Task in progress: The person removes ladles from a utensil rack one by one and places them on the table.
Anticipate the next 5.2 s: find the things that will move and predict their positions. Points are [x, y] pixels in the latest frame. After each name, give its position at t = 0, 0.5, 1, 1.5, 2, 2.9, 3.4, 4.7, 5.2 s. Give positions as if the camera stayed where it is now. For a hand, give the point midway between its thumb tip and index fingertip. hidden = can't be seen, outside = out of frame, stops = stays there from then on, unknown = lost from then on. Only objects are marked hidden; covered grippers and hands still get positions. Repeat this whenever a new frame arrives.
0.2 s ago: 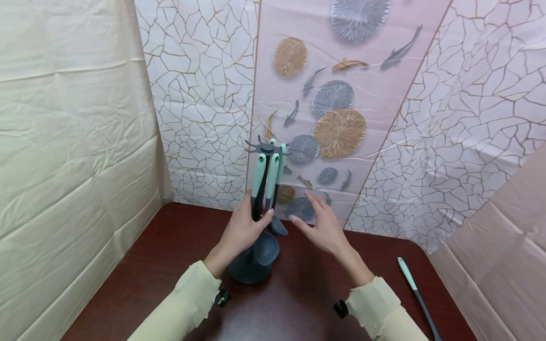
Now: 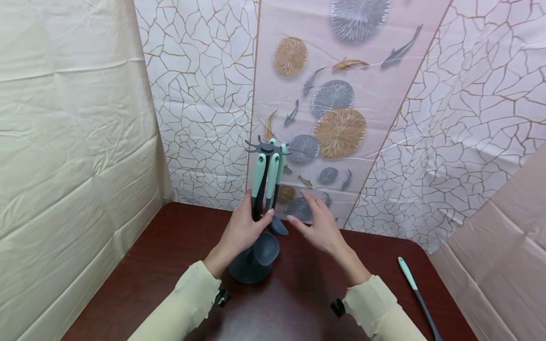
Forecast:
right hand: [300, 203] [290, 200] [284, 195] [282, 192] [280, 191] [279, 187] [277, 192] [279, 196] [283, 196]

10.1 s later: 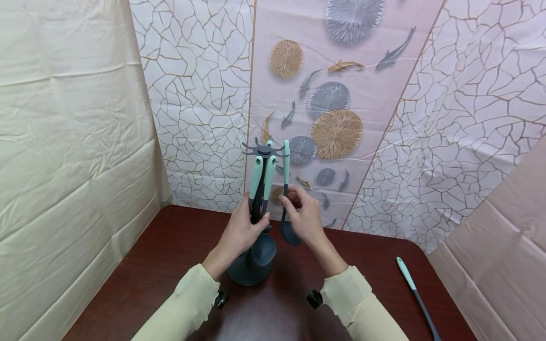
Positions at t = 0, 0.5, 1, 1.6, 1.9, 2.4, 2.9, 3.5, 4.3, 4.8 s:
dark ladle with mint-green handle: [286, 191] [288, 191] [288, 191] [290, 190] [292, 189] [291, 189] [295, 190] [300, 190] [307, 191] [312, 192]
right hand: [286, 194] [287, 193] [288, 194] [289, 192] [290, 191] [291, 192] [294, 192] [299, 192] [306, 193] [313, 194]

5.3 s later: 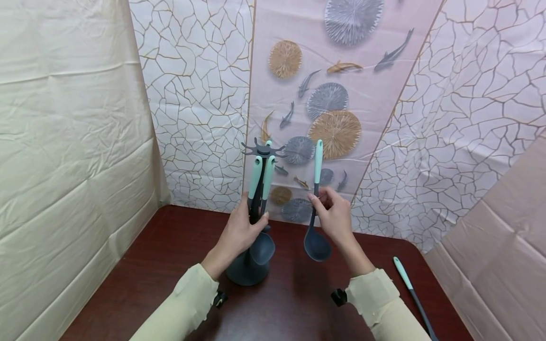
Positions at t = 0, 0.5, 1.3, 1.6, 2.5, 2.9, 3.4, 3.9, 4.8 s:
dark ladle with mint-green handle: [316, 194] [320, 196] [325, 198] [327, 199] [330, 203] [332, 203] [336, 203] [340, 205] [349, 209]
right hand: [316, 195] [320, 198] [326, 199] [328, 201] [331, 204] [334, 204] [337, 203] [341, 205] [351, 209]

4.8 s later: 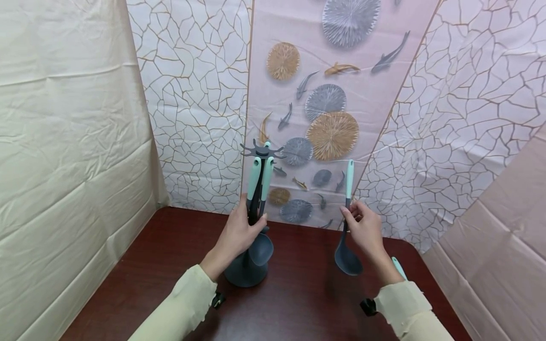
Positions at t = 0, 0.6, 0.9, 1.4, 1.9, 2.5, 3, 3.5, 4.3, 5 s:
dark ladle with mint-green handle: [347, 209] [355, 217] [360, 222] [367, 231] [371, 237] [374, 246] [377, 254] [378, 262] [382, 274] [384, 281]
right hand: [349, 210] [358, 217] [363, 222] [369, 230] [372, 236] [375, 246] [378, 255] [380, 263] [386, 276] [387, 283]

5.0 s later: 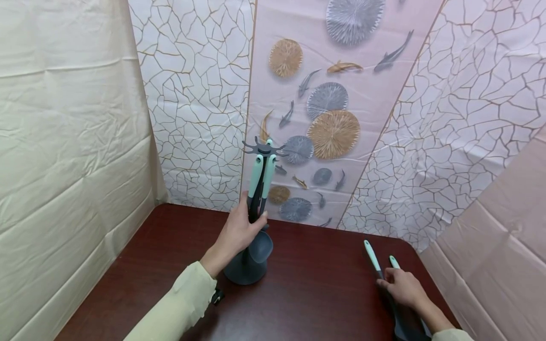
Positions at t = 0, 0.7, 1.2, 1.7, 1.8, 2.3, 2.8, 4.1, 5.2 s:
right hand: [385, 281] [386, 285] [386, 287] [386, 288] [386, 289] [386, 290] [386, 290] [383, 288] [367, 243]

